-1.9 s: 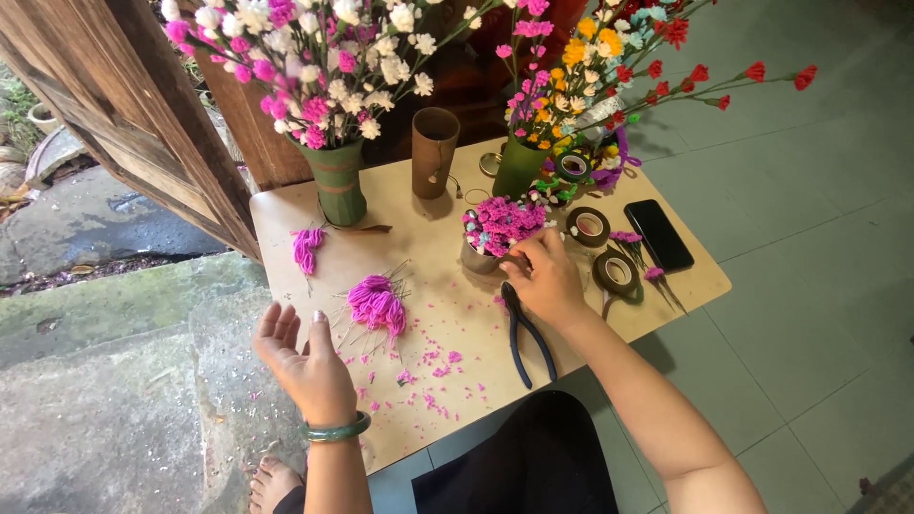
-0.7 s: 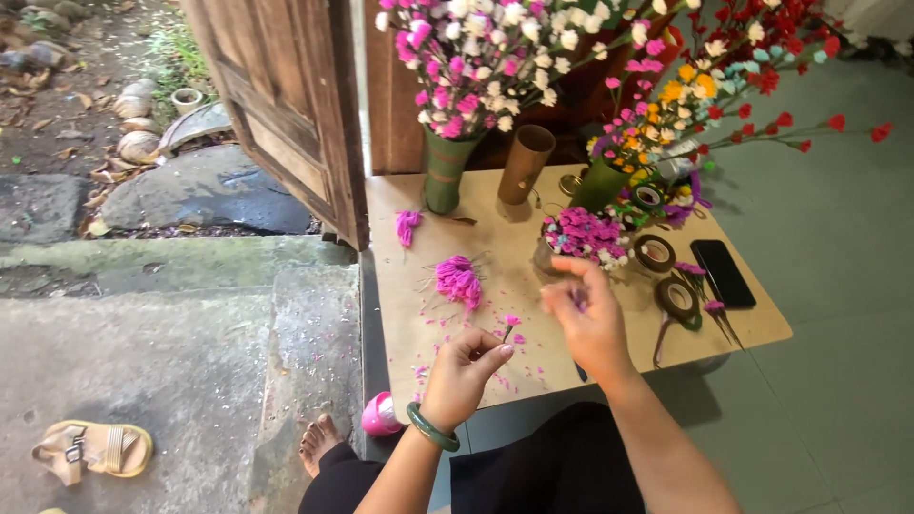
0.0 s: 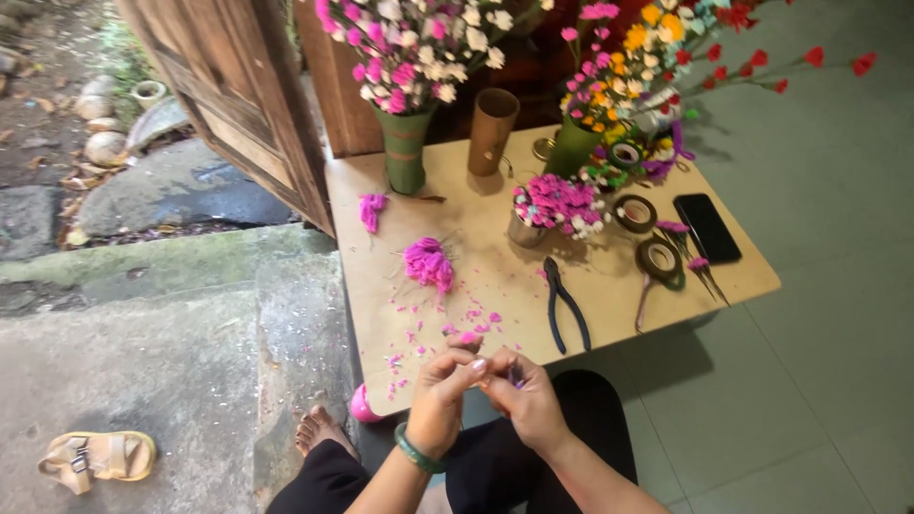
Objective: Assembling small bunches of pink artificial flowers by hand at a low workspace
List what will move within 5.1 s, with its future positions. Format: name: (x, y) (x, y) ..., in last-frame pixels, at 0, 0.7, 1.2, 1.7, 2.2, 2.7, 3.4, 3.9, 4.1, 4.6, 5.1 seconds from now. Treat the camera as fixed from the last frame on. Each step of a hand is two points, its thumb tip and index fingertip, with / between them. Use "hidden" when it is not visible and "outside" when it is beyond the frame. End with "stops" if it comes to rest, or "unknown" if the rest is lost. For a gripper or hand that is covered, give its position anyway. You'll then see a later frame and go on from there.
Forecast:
small pink yarn flower on a wire stem: (470, 341) (457, 358) (459, 373) (459, 367) (440, 356) (448, 360) (451, 369) (452, 376) (451, 367) (447, 371) (457, 366)
small purple thread snips: (514, 376) (496, 394) (493, 404) (490, 402) (499, 416) (486, 402) (469, 382) (475, 389) (478, 392) (484, 400) (486, 397)
left hand: (480, 368)/(481, 374) (453, 372)/(459, 362) (451, 381)/(457, 370) (453, 376)/(457, 369) (436, 360)/(442, 353) (448, 370)/(447, 359) (450, 374)/(452, 371) (451, 384)/(455, 379) (450, 372)/(453, 370) (439, 364)/(436, 327) (455, 378)/(459, 366)
right hand: (484, 379)/(489, 383) (466, 399)/(469, 399) (467, 409)/(470, 414) (468, 405)/(469, 406) (495, 387)/(479, 394) (481, 379)/(472, 371) (467, 385)/(462, 377) (468, 384)/(464, 379) (477, 380)/(468, 359) (455, 405)/(463, 413) (458, 398)/(467, 408)

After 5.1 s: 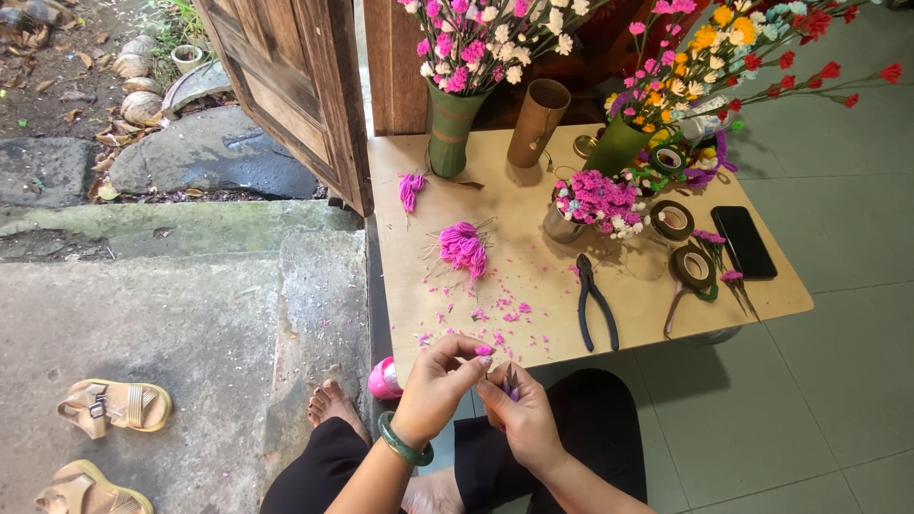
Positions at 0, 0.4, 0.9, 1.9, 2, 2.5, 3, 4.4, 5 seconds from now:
left hand: (482, 365)/(486, 353) (477, 364)/(479, 356) (484, 374)/(486, 373) (479, 355)/(477, 319) (463, 341)/(463, 305) (485, 369)/(485, 365) (485, 374)/(488, 370) (485, 368)/(487, 345) (485, 368)/(484, 367)
right hand: (483, 384)/(491, 395) (514, 375)/(502, 365) (500, 380)/(495, 370) (482, 394)/(487, 401) (482, 393)/(488, 405) (483, 392)/(488, 399) (506, 384)/(500, 373) (491, 387)/(488, 389) (519, 377)/(509, 370)

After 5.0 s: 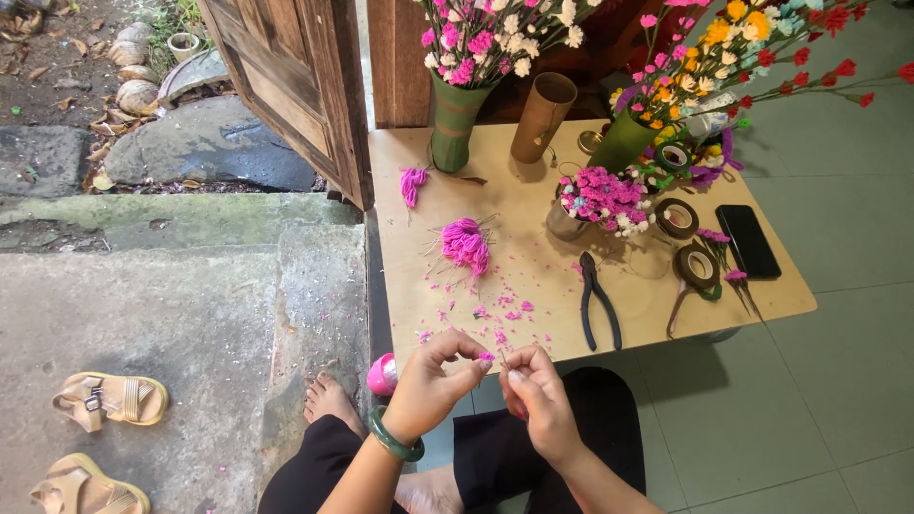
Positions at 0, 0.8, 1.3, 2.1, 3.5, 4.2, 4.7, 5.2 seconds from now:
left hand: (482, 366)/(481, 365) (483, 380)/(488, 369) (492, 382)/(496, 340) (483, 367)/(486, 363) (487, 376)/(489, 377) (470, 349)/(472, 314) (483, 368)/(485, 364) (488, 375)/(489, 372)
right hand: (517, 375)/(506, 368) (503, 382)/(499, 374) (493, 386)/(496, 390) (494, 382)/(492, 379) (505, 379)/(500, 370) (490, 390)/(490, 392) (509, 382)/(500, 364) (505, 383)/(499, 373)

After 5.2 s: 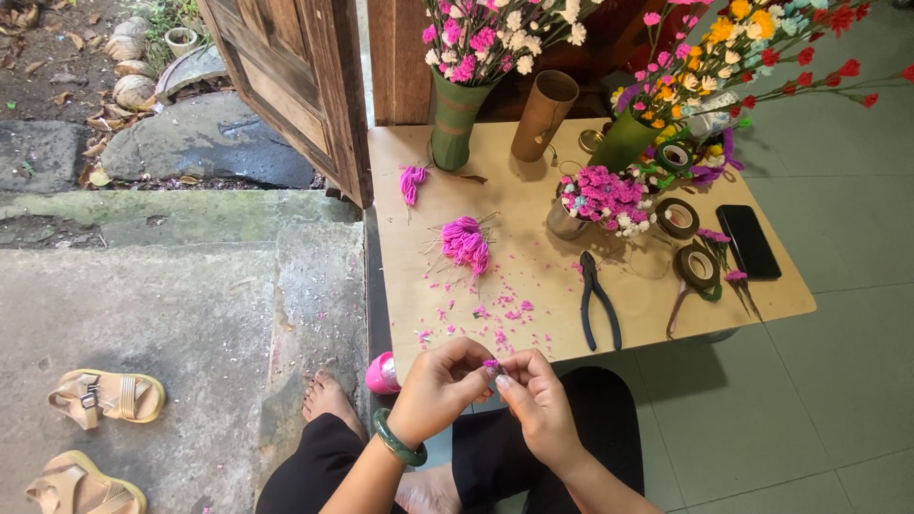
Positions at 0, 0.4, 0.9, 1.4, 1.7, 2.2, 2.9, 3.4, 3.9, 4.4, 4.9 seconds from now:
small pink yarn flower on a wire stem: (490, 366) (486, 369) (491, 361) (495, 355) (490, 357) (489, 367) (490, 365) (490, 365) (507, 356) (494, 351) (496, 347)
small purple thread snips: (504, 373) (501, 373) (517, 385) (520, 381) (519, 381) (506, 373) (521, 375) (518, 392) (524, 388) (536, 395) (522, 382)
left hand: (487, 374)/(489, 371) (484, 378)/(486, 379) (494, 381)/(496, 338) (492, 371)/(492, 360) (488, 367)/(487, 359) (492, 375)/(495, 368) (488, 372)/(492, 372) (479, 342)/(479, 308) (504, 369)/(505, 360) (489, 363)/(495, 350) (492, 362)/(494, 351)
right hand: (504, 383)/(498, 372) (501, 384)/(496, 375) (493, 386)/(497, 394) (494, 381)/(495, 385) (497, 385)/(496, 376) (506, 386)/(502, 374) (516, 383)/(513, 360) (489, 393)/(491, 396) (496, 381)/(498, 388) (536, 364)/(527, 354) (491, 380)/(491, 384)

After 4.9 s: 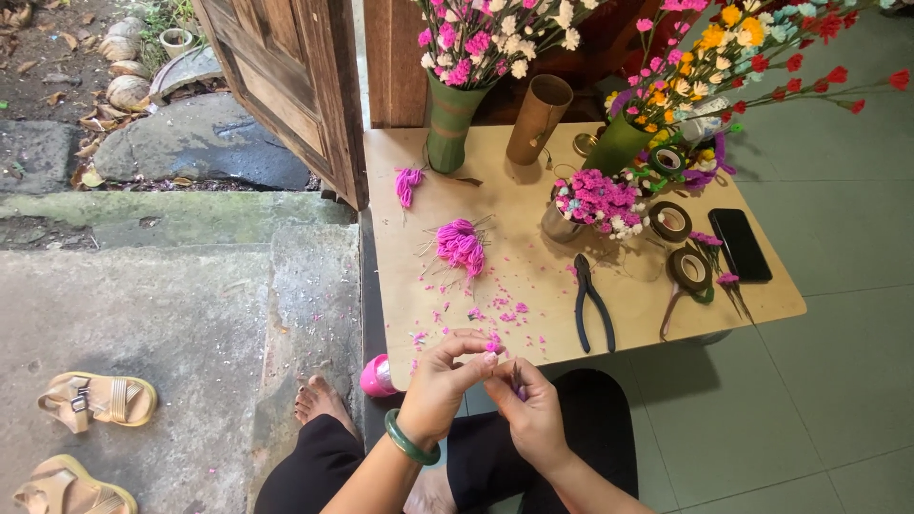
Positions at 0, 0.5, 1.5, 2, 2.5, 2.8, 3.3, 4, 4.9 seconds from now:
small pink yarn flower on a wire stem: (493, 348) (485, 358) (492, 357) (489, 357) (492, 364) (493, 365) (495, 364) (495, 372) (494, 375)
small purple thread snips: (518, 384) (513, 391) (511, 391) (505, 371) (507, 371) (507, 370) (518, 370) (528, 378) (528, 379)
left hand: (489, 364)/(490, 353) (482, 366)/(473, 368) (486, 362)/(495, 361) (487, 364)/(488, 361) (490, 373)/(492, 369) (490, 375)/(495, 369) (493, 372)/(497, 370) (490, 379)/(491, 380) (489, 383)/(491, 382)
right hand: (487, 381)/(488, 385) (484, 394)/(488, 402) (486, 392)/(481, 388) (508, 380)/(503, 372) (504, 380)/(501, 369) (505, 379)/(500, 370) (518, 381)/(515, 371) stops

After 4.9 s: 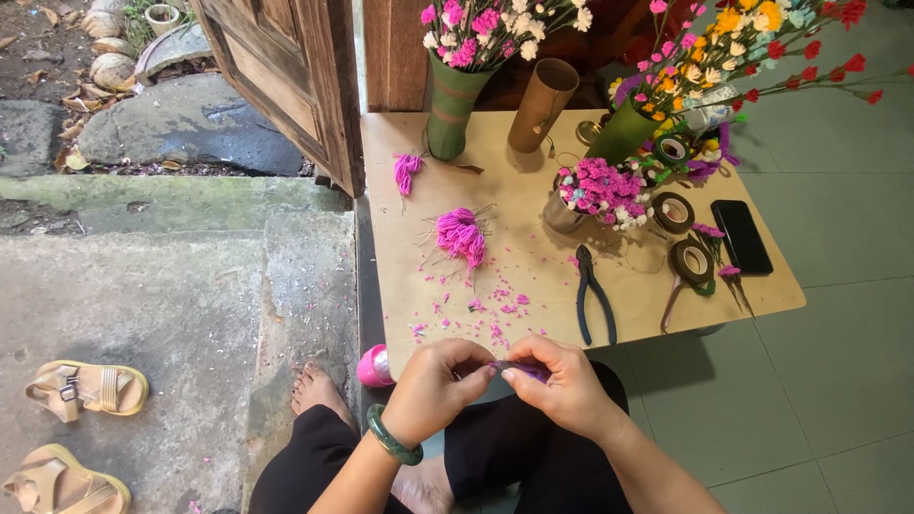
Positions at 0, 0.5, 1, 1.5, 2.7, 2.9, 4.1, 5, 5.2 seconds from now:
small pink yarn flower on a wire stem: (493, 367) (491, 333) (479, 347) (487, 346) (481, 345) (487, 343) (487, 346) (489, 355) (492, 356)
small purple thread snips: (527, 371) (511, 372) (509, 379) (511, 380) (510, 385) (512, 384) (501, 361) stops
left hand: (487, 375)/(489, 374) (485, 347)/(482, 302) (472, 335)/(461, 286) (483, 356)/(487, 347) (473, 342)/(485, 338) (473, 349)/(485, 334) (484, 354)/(488, 353) (488, 358)/(491, 356) (486, 363)/(493, 359)
right hand: (514, 379)/(510, 368) (480, 378)/(474, 364) (479, 384)/(484, 393) (482, 386)/(487, 387) (480, 391)/(490, 397) (482, 387)/(491, 395) (504, 373)/(499, 364) (504, 373)/(503, 366) (510, 369)/(507, 364)

